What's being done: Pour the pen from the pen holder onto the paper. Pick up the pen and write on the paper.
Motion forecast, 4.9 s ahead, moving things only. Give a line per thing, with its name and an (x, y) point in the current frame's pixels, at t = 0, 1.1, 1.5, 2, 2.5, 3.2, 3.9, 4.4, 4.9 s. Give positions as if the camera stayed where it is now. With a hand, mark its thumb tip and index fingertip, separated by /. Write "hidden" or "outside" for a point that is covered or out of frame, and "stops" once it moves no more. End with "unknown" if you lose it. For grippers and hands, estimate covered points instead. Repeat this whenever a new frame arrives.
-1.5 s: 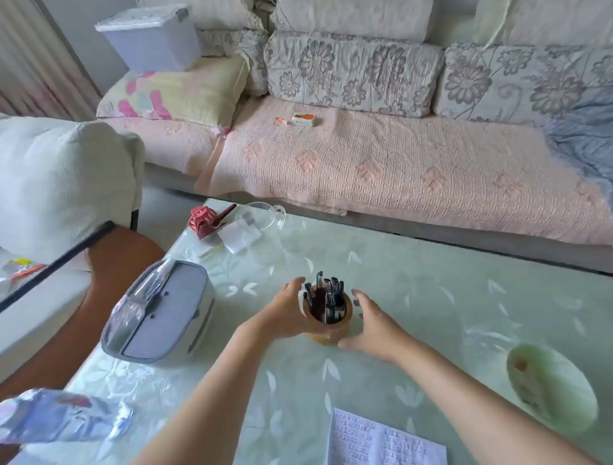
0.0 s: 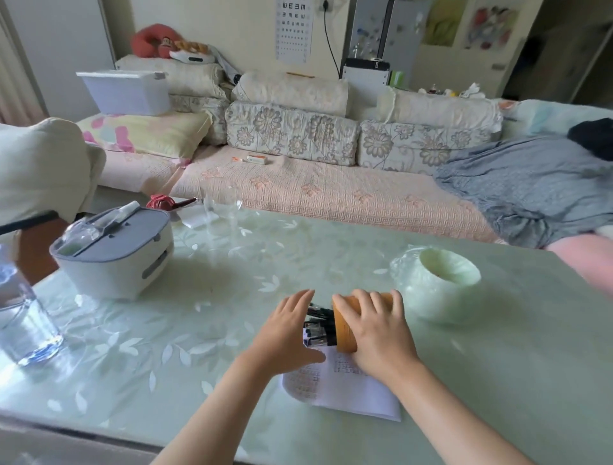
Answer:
orange bamboo pen holder: (362, 322) (408, 323) (402, 310) (328, 280) (268, 259) (260, 251) stops
bunch of gel pens: (321, 327) (338, 332) (336, 337) (326, 340) (326, 340) (326, 340) (320, 335) (318, 326) (311, 309)
left hand: (326, 353)/(314, 285) (355, 359)/(347, 305) (361, 338)/(354, 293) (321, 277)/(312, 249) (259, 257)/(251, 238) (272, 272)/(266, 257) (297, 335)/(301, 330) (316, 345)/(315, 302) (307, 326)/(309, 285)
right hand: (362, 357)/(343, 302) (419, 354)/(399, 302) (392, 339)/(413, 286) (312, 297)/(334, 252) (259, 268)/(270, 235) (305, 285)/(300, 266) (338, 362)/(317, 298) (342, 330)/(325, 312) (337, 308)/(319, 295)

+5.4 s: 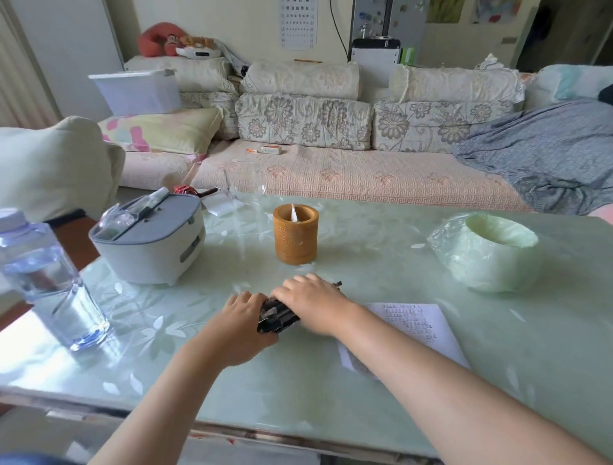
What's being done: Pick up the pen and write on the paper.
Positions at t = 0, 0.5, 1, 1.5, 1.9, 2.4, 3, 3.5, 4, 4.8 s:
folded white paper with writing: (407, 336) (407, 336) (407, 336) (407, 336) (407, 336) (407, 336) (407, 336) (384, 342) stops
clear gel pen with black cap: hidden hidden hidden hidden hidden (305, 302) (407, 314) (391, 320) (410, 305) (415, 303)
left hand: (280, 331)/(270, 301) (278, 331)/(264, 304) (300, 327)/(282, 281) (303, 327)/(271, 281) (302, 327)/(299, 315) (297, 315)/(291, 313) (368, 304)/(367, 278) (360, 342)/(356, 303) (396, 309)/(395, 301) (389, 300)/(392, 298)
right hand: (302, 300)/(275, 290) (312, 329)/(292, 276) (313, 315)/(296, 303) (316, 320)/(308, 292) (318, 316)/(307, 311) (315, 298)/(310, 296) (404, 319)/(395, 312) (380, 326)/(373, 311) (404, 307)/(396, 304) (394, 297)/(397, 303)

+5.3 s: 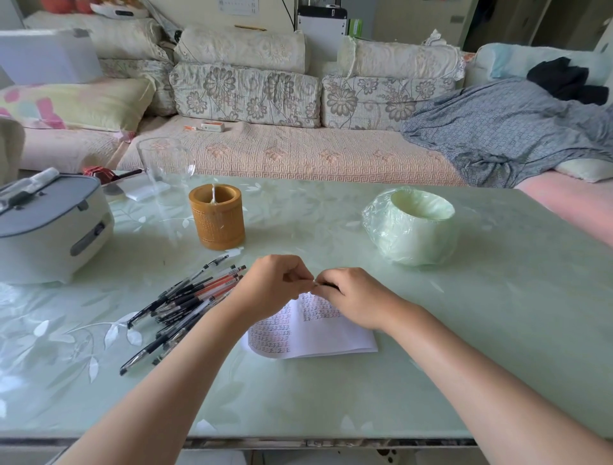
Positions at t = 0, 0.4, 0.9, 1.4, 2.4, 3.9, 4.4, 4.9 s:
clear gel pen with black cap: (328, 285) (339, 283) (361, 304) (353, 269) (345, 305) (347, 312) (346, 312) (351, 296)
left hand: (310, 285)/(310, 284) (309, 278)/(309, 279) (291, 295)/(295, 292) (299, 306)/(298, 300) (307, 314)/(297, 293) (307, 313)/(297, 293) (307, 315)/(297, 294) (290, 309)/(293, 296)
right hand: (313, 286)/(317, 295) (316, 276)/(317, 281) (349, 286)/(328, 275) (332, 283)/(320, 288) (309, 320)/(320, 316) (314, 325)/(323, 321) (314, 327)/(324, 323) (316, 300)/(313, 297)

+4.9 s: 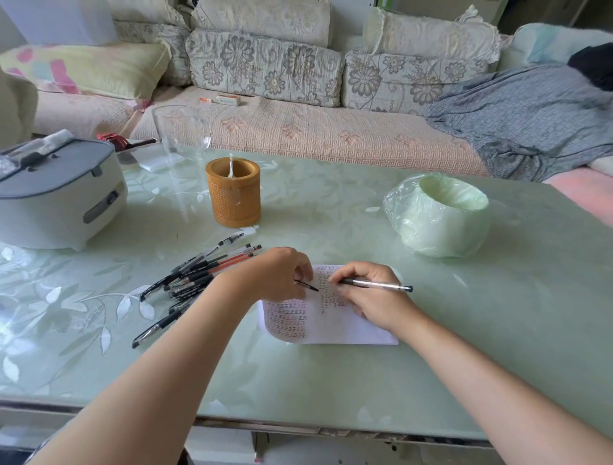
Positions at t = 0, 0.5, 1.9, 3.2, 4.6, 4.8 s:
clear gel pen with black cap: (374, 285) (342, 257) (350, 278) (338, 261) (300, 227) (287, 225)
left hand: (306, 294)/(310, 280) (297, 259)/(304, 264) (334, 289)/(329, 297) (316, 260)/(319, 269) (246, 266)/(235, 262) (243, 278)/(230, 268)
right hand: (335, 286)/(333, 282) (338, 258)/(336, 241) (312, 290)/(347, 294) (340, 266)/(330, 253) (303, 232)/(301, 228) (289, 229)/(289, 224)

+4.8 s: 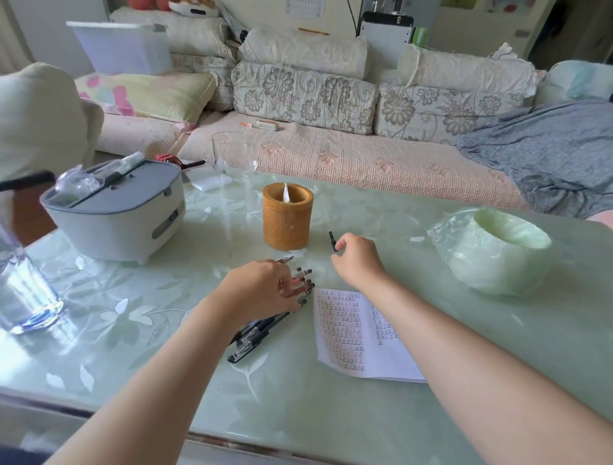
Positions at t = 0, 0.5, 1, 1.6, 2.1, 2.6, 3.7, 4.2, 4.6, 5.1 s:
clear gel pen with black cap: hidden hidden (275, 320) (279, 294) (353, 289) (393, 299) (398, 310) (429, 318) (437, 330) (433, 339)
left hand: (299, 302)/(286, 292) (296, 297)/(285, 285) (266, 342)/(268, 322) (268, 308)/(256, 315) (326, 282)/(331, 279) (377, 296)/(379, 296) (353, 309)/(362, 306) (372, 319)/(365, 301) (383, 326)/(364, 302) (387, 329)/(365, 303)
right hand: (339, 255)/(338, 250) (317, 256)/(311, 258) (291, 318)/(276, 313) (287, 292)/(287, 290) (361, 293)/(346, 284) (387, 298)/(381, 305) (409, 311)/(385, 284) (393, 333)/(398, 330) (394, 339)/(405, 337) (395, 342)/(408, 341)

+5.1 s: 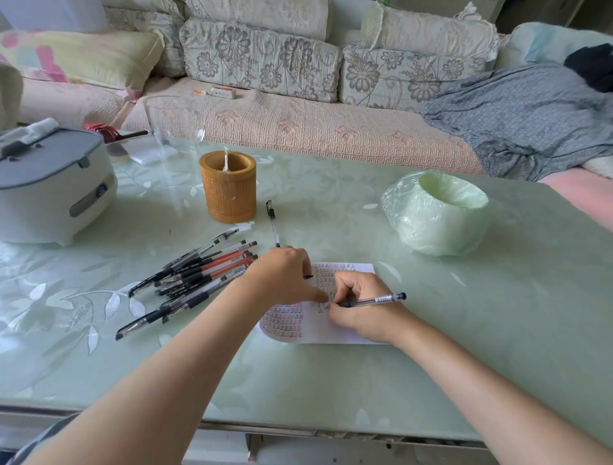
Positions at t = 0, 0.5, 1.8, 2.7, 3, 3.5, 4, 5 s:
clear gel pen with black cap: (370, 302) (373, 303) (374, 298) (342, 261) (342, 265) (353, 277) (337, 275) (277, 217)
left hand: (329, 296)/(308, 272) (327, 297)/(308, 273) (329, 298)/(308, 274) (294, 260)/(303, 266) (302, 259)/(307, 266) (325, 279)/(317, 295) (322, 273)/(318, 284) (227, 266)/(222, 233)
right hand: (334, 308)/(346, 306) (336, 311)/(345, 308) (337, 309)/(347, 307) (339, 261)/(335, 244) (336, 264)/(328, 258) (306, 290)/(341, 287) (307, 284)/(329, 279) (296, 232)/(294, 231)

